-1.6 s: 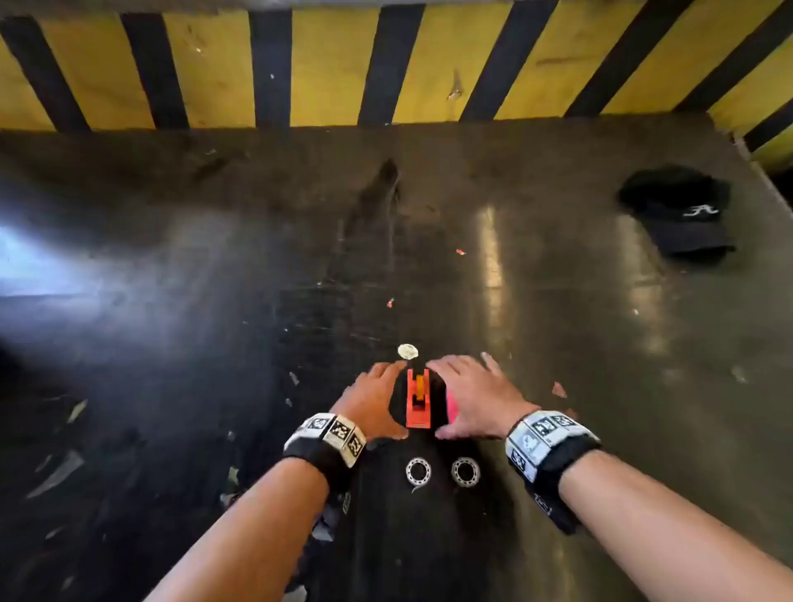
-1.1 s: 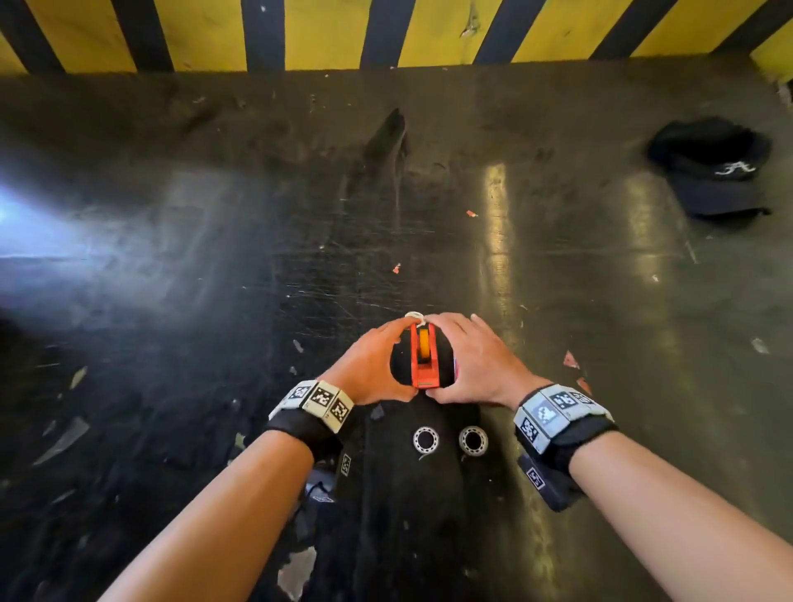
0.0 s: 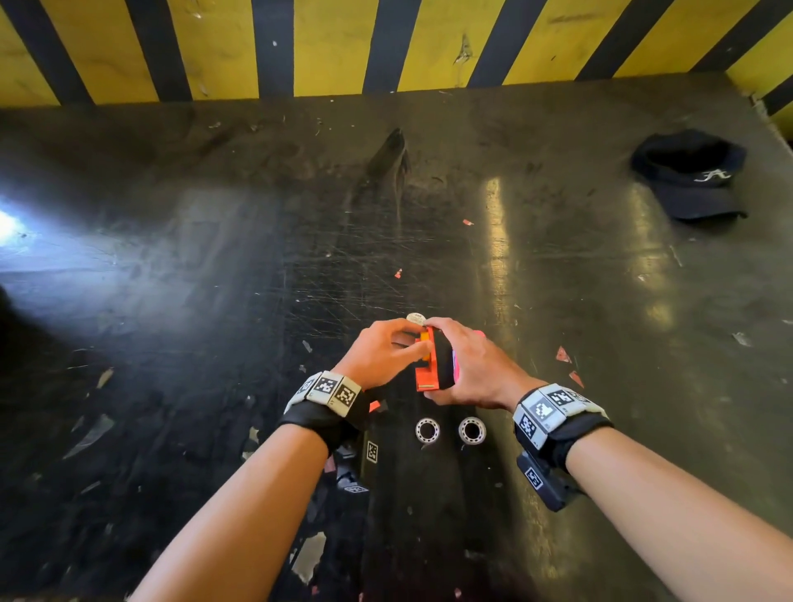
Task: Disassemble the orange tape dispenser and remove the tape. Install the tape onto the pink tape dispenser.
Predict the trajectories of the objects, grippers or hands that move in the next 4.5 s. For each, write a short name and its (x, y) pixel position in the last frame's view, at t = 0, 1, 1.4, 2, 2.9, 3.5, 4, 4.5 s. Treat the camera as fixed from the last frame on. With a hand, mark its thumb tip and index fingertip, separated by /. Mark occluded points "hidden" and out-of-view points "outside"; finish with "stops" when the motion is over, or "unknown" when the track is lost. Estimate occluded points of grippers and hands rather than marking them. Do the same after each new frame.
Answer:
orange tape dispenser body: (428, 364) (461, 383) (469, 392) (448, 387) (443, 373) (458, 356) stops
orange dispenser side cover: (374, 405) (374, 405) (374, 405) (374, 405) (360, 387) (442, 363) (455, 367) (458, 373)
yellow tape roll: (424, 339) (401, 400) (392, 423) stops
white tape roll: (428, 431) (432, 431) (437, 379) (442, 370) (439, 355) (454, 335) stops
left hand: (429, 345)/(424, 332) (446, 440)/(436, 405) (436, 370)/(437, 364) (437, 362)/(438, 350) (380, 402)/(350, 347) (431, 385)/(435, 314) (438, 387)/(443, 313) (446, 380)/(442, 305)
right hand: (426, 394)/(426, 318) (458, 419)/(463, 344) (467, 426)/(469, 350) (443, 419)/(445, 338) (440, 404)/(443, 345) (455, 387)/(456, 323) stops

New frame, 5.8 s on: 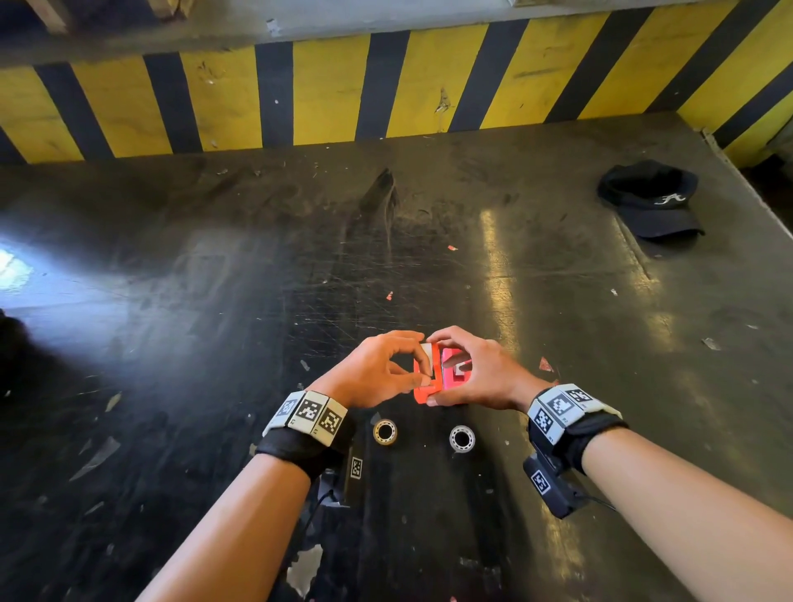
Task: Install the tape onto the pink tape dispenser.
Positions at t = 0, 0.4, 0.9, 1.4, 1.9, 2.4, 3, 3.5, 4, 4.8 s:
orange dispenser side cover: (419, 374) (420, 370) (422, 370) (419, 366) (413, 364) (413, 363) (417, 357) stops
white tape roll: (459, 364) (459, 364) (459, 364) (459, 364) (459, 364) (459, 364) (461, 357) (452, 351) (440, 334) (427, 350)
left hand: (424, 383)/(428, 377) (431, 399)/(438, 388) (428, 370)/(423, 353) (433, 397)/(425, 317) (426, 397)/(416, 322) (424, 401)/(412, 341) (430, 384)/(419, 328) (452, 364)/(448, 338) (437, 350)/(436, 326) (426, 367)/(425, 338)
right hand: (431, 404)/(429, 344) (431, 405)/(431, 345) (435, 400)/(435, 341) (435, 410)/(433, 339) (442, 409)/(438, 330) (462, 408)/(460, 339) (460, 399)/(460, 333) (452, 397)/(450, 326) (453, 395)/(450, 327) (442, 349)/(441, 344)

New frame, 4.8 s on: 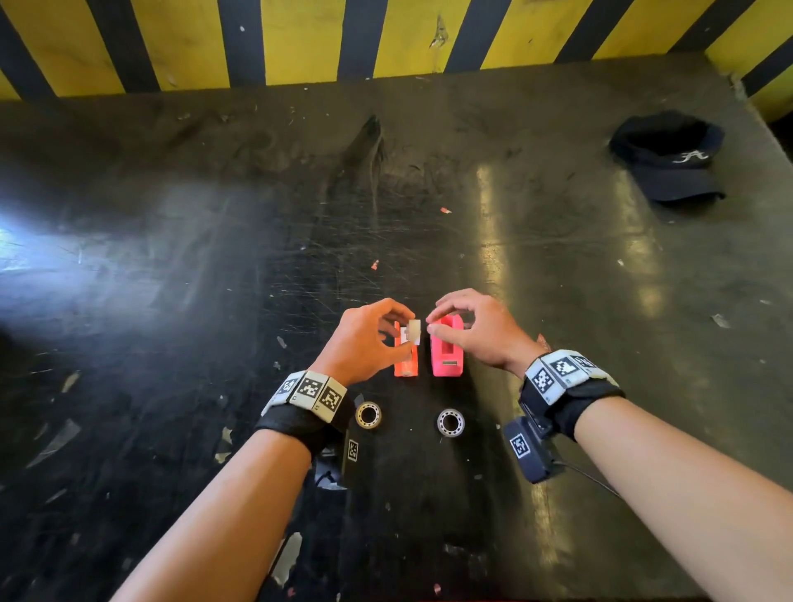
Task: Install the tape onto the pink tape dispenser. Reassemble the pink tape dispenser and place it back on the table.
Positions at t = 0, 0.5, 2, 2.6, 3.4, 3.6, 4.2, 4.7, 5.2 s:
white tape roll: (450, 423) (450, 423) (446, 386) (436, 364) (436, 363) (431, 349) (446, 330) stops
white tape roll: (414, 331) (422, 331) (409, 413) stops
small clear tape spindle: hidden (429, 331) (476, 368) (445, 361) hidden hidden hidden hidden hidden
left hand: (413, 350)/(412, 317) (422, 350)/(420, 318) (451, 391)/(445, 371) (433, 370)/(435, 347) (432, 365)/(435, 350) (428, 351)/(434, 332) (444, 337)/(446, 317) (449, 336)/(450, 315) (445, 313)/(439, 300)
right hand: (431, 330)/(430, 324) (429, 335)/(431, 332) (482, 370)/(483, 371) (448, 361)/(448, 358) (458, 354)/(451, 353) (453, 377)/(457, 312) (454, 380)/(445, 307) (454, 383)/(450, 303) (450, 379)/(447, 311)

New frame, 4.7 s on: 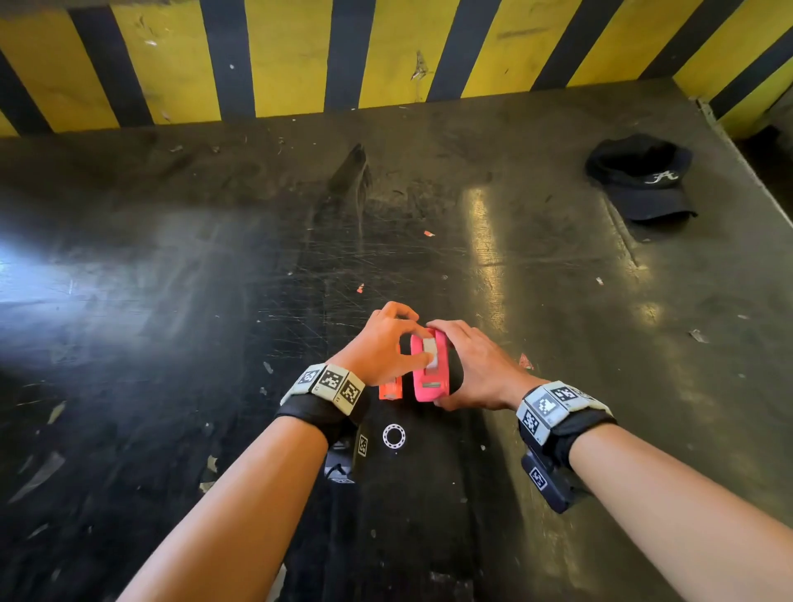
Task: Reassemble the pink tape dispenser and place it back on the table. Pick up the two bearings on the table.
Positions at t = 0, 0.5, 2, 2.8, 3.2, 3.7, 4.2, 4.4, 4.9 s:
yellow tape roll: (355, 440) (355, 440) (355, 440) (355, 440) (355, 440) (355, 435) (352, 438) (347, 433) (311, 374)
white tape roll: (394, 436) (394, 436) (394, 436) (394, 436) (394, 436) (394, 436) (392, 437) (385, 435) (353, 368)
left hand: (429, 359)/(430, 338) (424, 337)/(418, 324) (418, 391)/(422, 384) (362, 375)/(375, 370) (359, 459)/(363, 410) (357, 448)/(361, 419) (355, 451)/(357, 421) (352, 443)/(352, 416) (319, 383)/(315, 361)
right hand: (435, 406)/(430, 326) (431, 402)/(427, 334) (423, 405)/(423, 343) (439, 393)/(432, 334) (435, 403)/(430, 350) (411, 399)/(419, 346) (396, 460)/(384, 433) (387, 449)/(376, 431) (347, 373)/(343, 357)

